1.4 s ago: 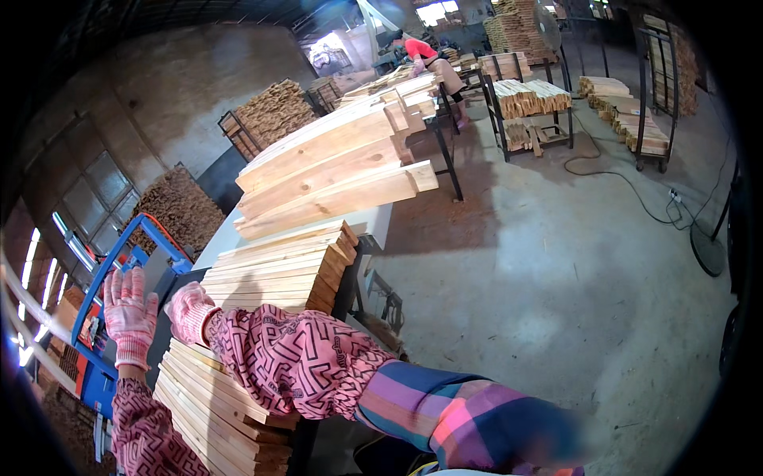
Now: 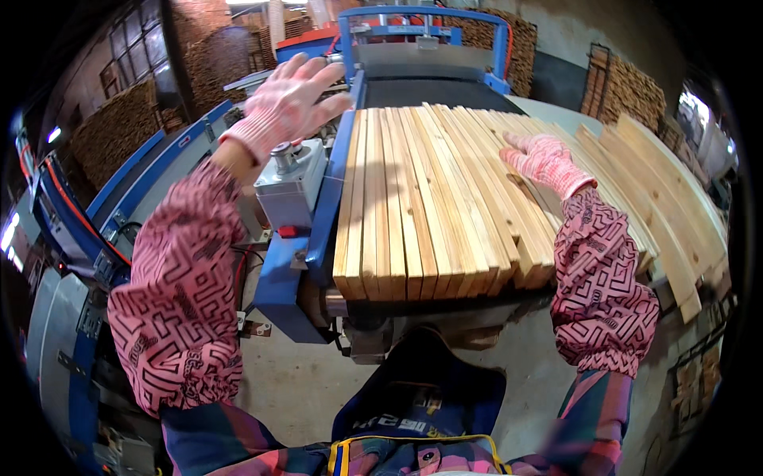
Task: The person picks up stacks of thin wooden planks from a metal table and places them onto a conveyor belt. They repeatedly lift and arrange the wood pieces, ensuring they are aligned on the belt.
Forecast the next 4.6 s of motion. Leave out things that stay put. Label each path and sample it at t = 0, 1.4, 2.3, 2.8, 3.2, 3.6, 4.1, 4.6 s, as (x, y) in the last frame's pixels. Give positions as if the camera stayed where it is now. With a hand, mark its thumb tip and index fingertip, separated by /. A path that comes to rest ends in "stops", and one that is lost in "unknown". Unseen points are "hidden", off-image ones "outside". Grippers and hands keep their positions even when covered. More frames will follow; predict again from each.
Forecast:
wide row of wooden planks: (459, 196) (458, 177) (449, 116) (449, 116) (449, 116) (449, 116) hidden hidden
left hand: (343, 103)/(335, 64) (308, 120)/(305, 94) (305, 130)/(299, 100) (565, 219)/(595, 224) (591, 252)/(601, 255) (667, 338)/(667, 338) (680, 330)/(676, 333) (693, 286)/(686, 286)
right hand: (503, 154)/(510, 136) (600, 184)/(598, 185) (485, 336)/(490, 334) (436, 351)/(434, 348) (524, 344)/(517, 349) (605, 337)/(600, 340) (653, 382)/(642, 392) (687, 351)/(686, 352)

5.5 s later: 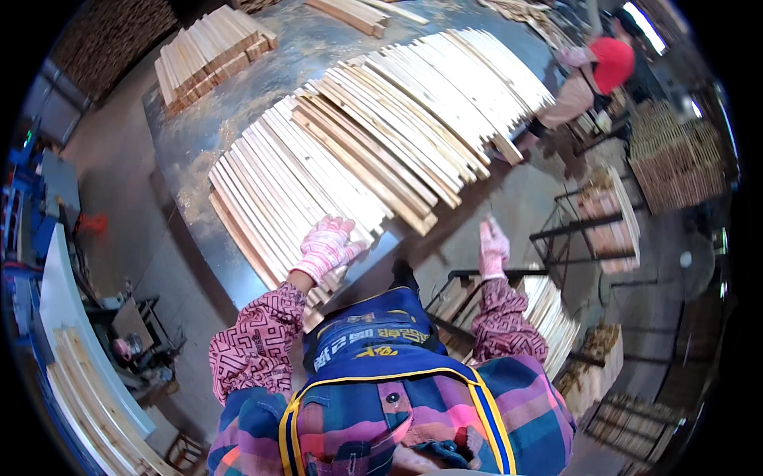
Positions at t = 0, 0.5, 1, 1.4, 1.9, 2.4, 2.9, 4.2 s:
small bundle of wooden planks: (381, 143) (390, 125) (388, 128) (367, 82) (336, 55) (314, 212) (487, 336) (476, 326)
left hand: (362, 248)/(349, 225) (375, 156)/(341, 154) (375, 137)/(339, 148) (376, 96)/(323, 97) (370, 115)/(306, 116) (416, 213)/(376, 282) (530, 335)/(516, 347) (510, 334)/(514, 354)
right hand: (483, 223)/(489, 217) (421, 112)/(427, 124) (404, 108)/(420, 111) (408, 77)/(402, 78) (376, 76)/(362, 70) (337, 154)/(330, 164) (501, 309)/(469, 323) (510, 295)/(507, 283)

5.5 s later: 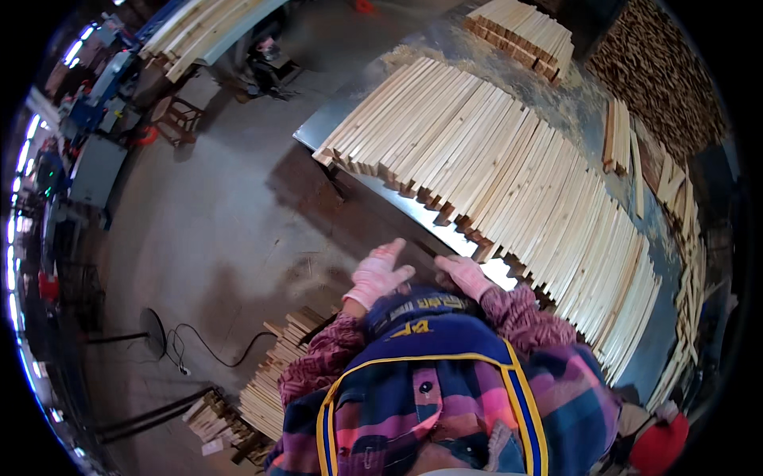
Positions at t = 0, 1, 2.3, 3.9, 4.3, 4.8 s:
large bundle of wooden planks: (423, 131) (423, 131) (430, 126) (264, 63) (256, 48) (262, 19)
left hand: (410, 273)/(399, 243) (328, 164)/(328, 151) (385, 75)/(392, 92) (235, 78)/(240, 78) (209, 92)/(222, 86) (210, 64)/(223, 54)
right hand: (438, 261)/(437, 272) (453, 237)/(466, 256) (504, 192)/(501, 194) (358, 75)/(358, 69) (332, 29)/(327, 33) (322, 1)/(314, 4)

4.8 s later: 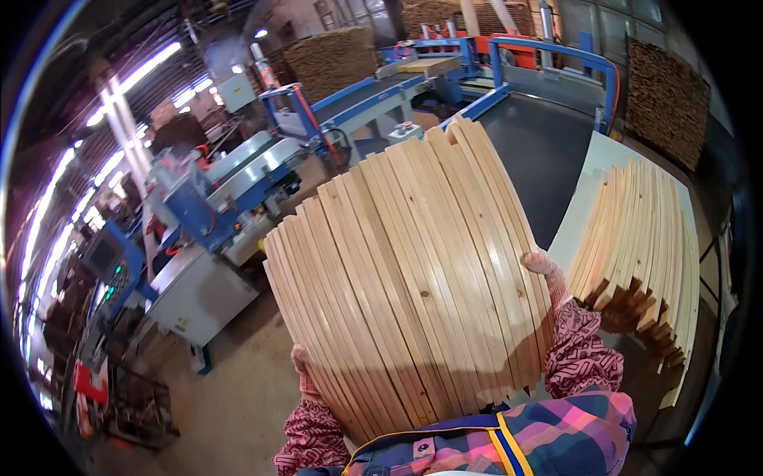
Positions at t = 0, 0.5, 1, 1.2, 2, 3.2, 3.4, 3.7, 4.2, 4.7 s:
large bundle of wooden planks: (411, 286) (503, 232) (498, 210) (489, 214) (490, 224) (473, 216) stops
medium bundle of wooden planks: hidden hidden hidden hidden (664, 238) (664, 238) (660, 246) (660, 239) (592, 190) (537, 217)
left hand: (303, 344)/(328, 318) (409, 210)/(424, 210) (446, 169)/(449, 160) (438, 167)/(442, 155) (443, 176)/(445, 167) (637, 226)/(634, 200) (650, 240)/(640, 214) (653, 222)/(638, 216) (578, 187)/(570, 169) (525, 215)/(518, 191)
right hand: (529, 258)/(504, 252) (609, 249)/(597, 241) (549, 187)/(546, 198) (543, 193)/(538, 197) (544, 237)/(566, 240) (717, 295)/(724, 279) (708, 277)/(707, 264) (699, 240)/(685, 245) (634, 181)/(623, 192) (568, 218)/(587, 229)

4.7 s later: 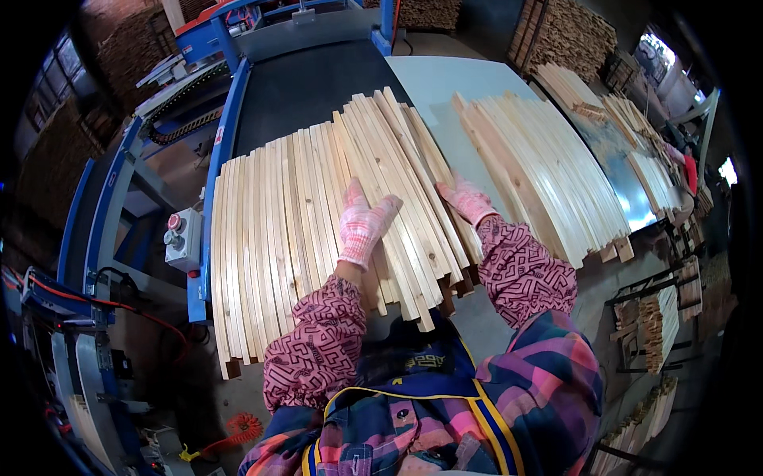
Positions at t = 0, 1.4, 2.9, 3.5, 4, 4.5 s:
medium bundle of wooden planks: (399, 202) (397, 217) hidden (364, 58) stops
handful of wooden planks: hidden (459, 163) (330, 234) (308, 229) (305, 233) (300, 245)
left hand: (385, 209)/(351, 182) (417, 173)/(367, 139) (295, 190)/(306, 168) (289, 191)/(316, 166) (278, 193)/(302, 178) (269, 232)/(294, 209)
right hand: (438, 181)/(454, 175) (458, 164)/(463, 169) (197, 223)/(180, 220) (208, 250)/(191, 240) (384, 234)/(370, 217) (333, 264)/(335, 240)

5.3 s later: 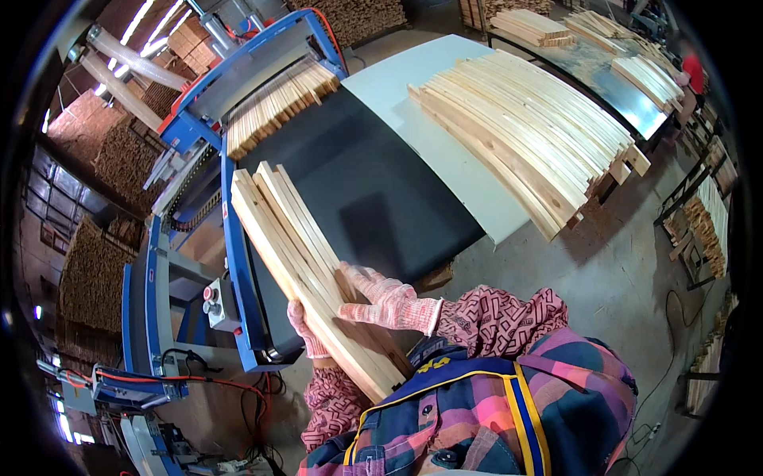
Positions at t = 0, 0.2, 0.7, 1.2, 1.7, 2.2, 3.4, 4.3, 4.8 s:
handful of wooden planks: (312, 280) (316, 280) (270, 275) stops
broad bundle of wooden planks: (525, 137) (525, 137) (525, 137) (525, 137) (525, 137) (525, 136) (392, 201) (364, 230) (366, 233)
few wooden planks: hidden hidden hidden hidden hidden hidden (502, 119) (485, 132) (491, 144)
left hand: (289, 305)/(311, 277) (291, 308)/(320, 275) (270, 275)/(244, 260) (279, 264)/(249, 243) (480, 163)/(455, 144) (480, 147)/(449, 137) (317, 226)/(300, 213) (341, 205)/(324, 199) (341, 207)/(323, 201)
right hand: (339, 316)/(347, 264) (325, 350)/(319, 282) (384, 293)/(387, 248) (454, 283)/(455, 252) (572, 92)/(569, 69) (564, 99)/(558, 91) (467, 125)/(450, 144) (489, 158)/(500, 124) (500, 170)/(514, 133)

